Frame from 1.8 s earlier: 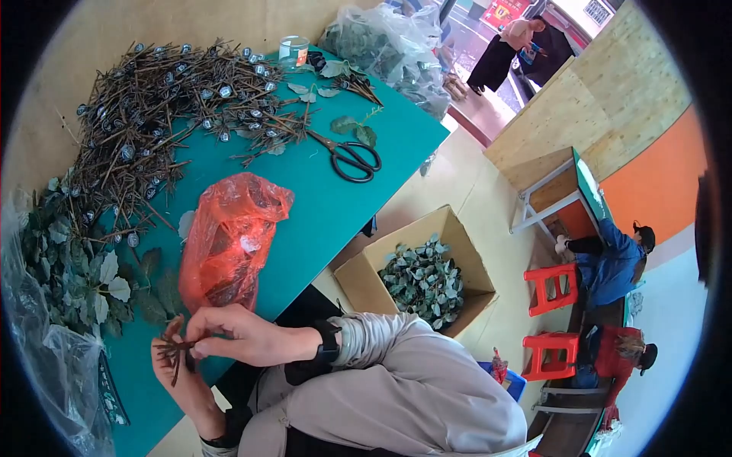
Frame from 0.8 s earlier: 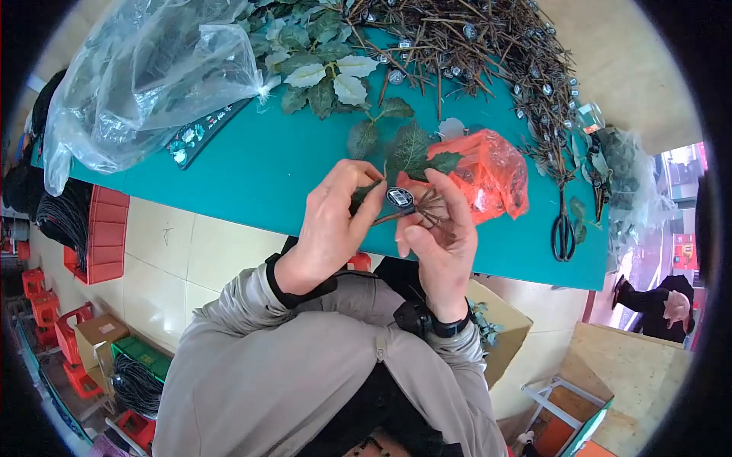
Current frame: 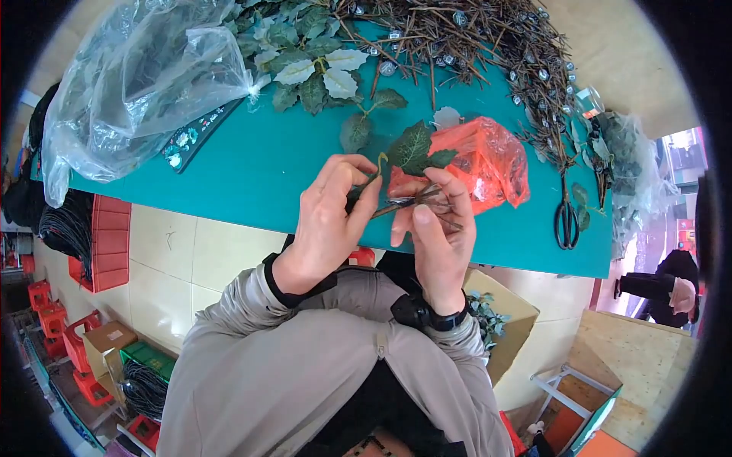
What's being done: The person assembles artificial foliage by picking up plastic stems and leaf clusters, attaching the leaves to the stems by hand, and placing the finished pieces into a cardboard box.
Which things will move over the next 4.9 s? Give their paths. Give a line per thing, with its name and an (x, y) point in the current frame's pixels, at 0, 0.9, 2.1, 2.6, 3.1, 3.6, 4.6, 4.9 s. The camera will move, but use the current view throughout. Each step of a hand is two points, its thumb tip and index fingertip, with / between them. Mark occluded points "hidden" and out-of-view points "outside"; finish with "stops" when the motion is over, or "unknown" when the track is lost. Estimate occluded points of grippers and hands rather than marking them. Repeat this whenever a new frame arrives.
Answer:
brown plastic stem with round tag: (409, 201) (403, 200) (406, 206) (389, 234) (386, 211) stops
green three-leaf cluster: (400, 159) (393, 155) (396, 169) (371, 156) (382, 184) (384, 184) (384, 182) (389, 179)
left hand: (373, 184)/(362, 185) (375, 188)/(367, 188) (373, 191)/(362, 192) (361, 185)/(345, 199) (363, 218)/(343, 223) (364, 220)/(343, 223) (367, 225)/(351, 224) (368, 231)/(351, 228)
right hand: (414, 208)/(429, 170) (407, 212)/(440, 157) (428, 198)/(430, 187) (409, 221)/(414, 215) (391, 212)/(396, 204) (389, 210)/(395, 200) stops

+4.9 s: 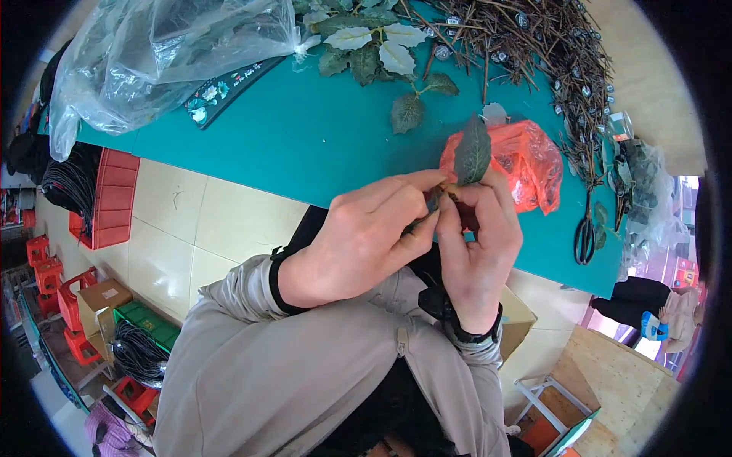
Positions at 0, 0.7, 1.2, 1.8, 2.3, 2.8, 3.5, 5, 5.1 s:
brown plastic stem with round tag: (448, 197) (457, 198) (464, 207) (488, 226) (481, 232) (475, 237) (483, 238) (435, 208) (439, 210)
green three-leaf cluster: (460, 169) (469, 170) (452, 174) (465, 202) (462, 202) (457, 203) (451, 202) (436, 166) (438, 175)
left hand: (427, 220)/(413, 215) (435, 222)/(422, 222) (440, 229)/(432, 229) (427, 185)/(425, 183) (434, 204)/(428, 204) (442, 210)/(425, 211) (426, 196)/(411, 193) (412, 160)/(437, 168) (399, 149)/(430, 168)
right hand: (450, 198)/(454, 193) (453, 204)/(459, 200) (465, 214)/(475, 210) (478, 234)/(489, 226) (469, 243)/(483, 236) (464, 243)/(479, 239) (470, 246)/(490, 243) (430, 252)/(433, 233) (433, 251)/(435, 234)

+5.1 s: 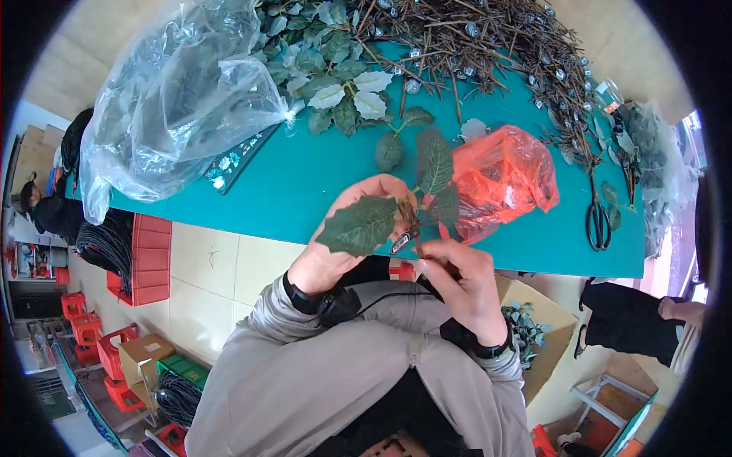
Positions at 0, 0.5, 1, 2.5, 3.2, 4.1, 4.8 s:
brown plastic stem with round tag: (414, 231) (443, 226) (449, 234) (516, 366) hidden hidden hidden
green three-leaf cluster: (407, 201) (445, 192) (456, 195) (520, 351) hidden hidden hidden
green three-leaf cluster: hidden hidden hidden (386, 129) (374, 130) (374, 119) (386, 115)
cardboard box of foliage: (528, 331) (528, 331) (528, 331) (528, 331) (525, 340) (524, 338) (507, 328)
left hand: (363, 188)/(398, 197) (393, 226)/(393, 215) (415, 236)/(415, 232) (377, 142)/(368, 142) (364, 140)/(358, 139) (359, 123)/(364, 128) (375, 133)/(379, 141)
right hand: (421, 268)/(419, 253) (451, 259)/(452, 253) (442, 274)/(442, 273) (516, 366)/(514, 367) (482, 316)/(488, 321) (470, 323)/(467, 325) (584, 215)/(580, 205)

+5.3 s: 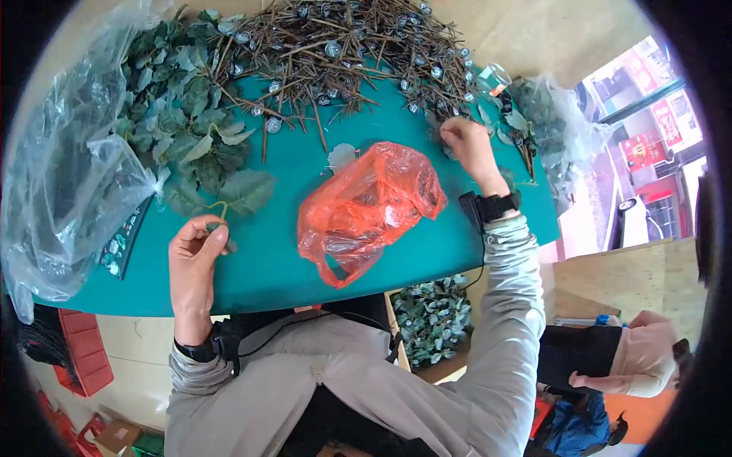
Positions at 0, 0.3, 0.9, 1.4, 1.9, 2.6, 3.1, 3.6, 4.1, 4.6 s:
brown plastic stem with round tag: (446, 128) (486, 130) (404, 217) (391, 248) (377, 253) (420, 246) (410, 243) (424, 230) (361, 292) (325, 274)
green three-leaf cluster: (224, 200) (257, 216) (392, 274) (362, 301) (350, 298) (298, 236) (291, 240) (291, 237) (308, 242) (304, 252)
left hand: (219, 229)/(219, 225) (250, 231)/(249, 230) (381, 288)/(380, 285) (367, 305)/(361, 301) (355, 309)/(350, 305) (289, 250)/(285, 254) (287, 254)/(280, 263) (288, 256)/(282, 264) (309, 264)/(299, 270) (303, 281)/(291, 281)
right hand: (445, 136)/(445, 127) (488, 131)/(487, 131) (423, 214)/(426, 213) (410, 244)/(391, 194) (405, 224)/(390, 214) (417, 226)/(419, 222) (393, 214)/(400, 212) (421, 203)/(423, 205) (368, 280)/(369, 276) (324, 267)/(325, 262)

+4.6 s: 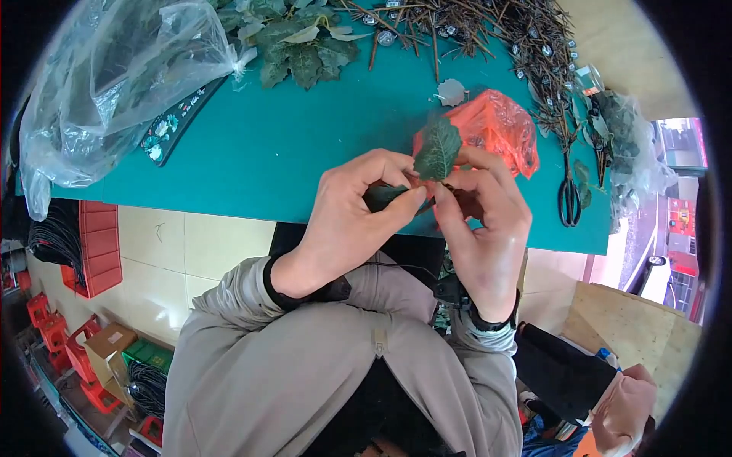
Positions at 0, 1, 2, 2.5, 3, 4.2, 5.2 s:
brown plastic stem with round tag: (446, 197) (430, 196) (416, 193) (410, 176) (421, 187) (429, 180) (556, 274)
green three-leaf cluster: (428, 166) (413, 184) (396, 185) (405, 170) (411, 177) (412, 170) (586, 264)
left hand: (416, 198)/(400, 194) (404, 168)/(410, 167) (396, 176)/(404, 174) (386, 162)/(397, 166) (393, 167)/(403, 171) (398, 166)/(403, 162) (318, 16)/(323, 2)
right hand: (446, 188)/(450, 183) (432, 193)/(439, 187) (413, 188)/(423, 189) (410, 177)/(420, 179) (412, 183)/(425, 187) (418, 176)/(432, 172) (548, 275)/(544, 272)

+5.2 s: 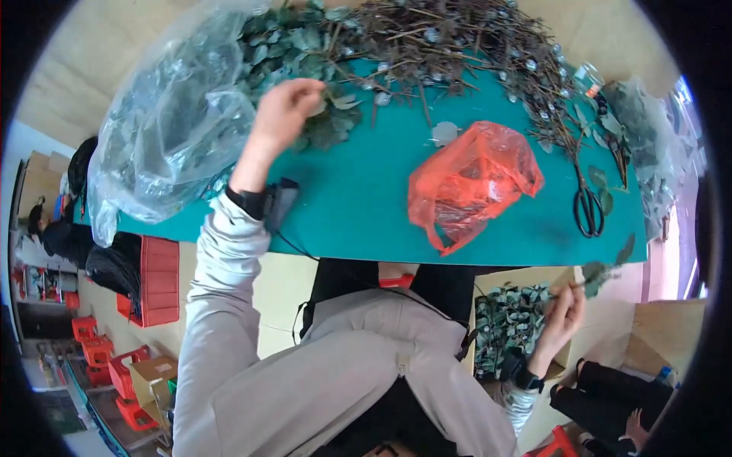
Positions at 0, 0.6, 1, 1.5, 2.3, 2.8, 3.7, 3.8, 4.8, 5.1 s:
brown plastic stem with round tag: hidden hidden hidden (577, 125) (459, 162) (463, 182) (475, 207) (474, 211) (453, 209) (454, 209)
green three-leaf cluster: hidden (339, 99) (296, 106) (320, 181) (426, 253) (436, 265) (404, 300) (398, 301) (365, 288) (365, 288)
left hand: (314, 96)/(317, 84) (323, 90)/(332, 85) (297, 107)/(296, 94) (330, 178)/(327, 161) (438, 245)/(450, 236) (431, 237)/(439, 227) (425, 283)/(432, 285) (424, 286)/(429, 290) (397, 291)/(401, 291) (402, 281)/(405, 288)
right hand: (566, 289)/(562, 286) (594, 301)/(598, 296) (582, 130)/(581, 121) (574, 112)/(576, 115) (450, 199)/(445, 195) (481, 193)/(479, 149) (496, 187)/(465, 148) (494, 191)/(462, 153) (491, 192)/(469, 178) (490, 182)/(472, 176)

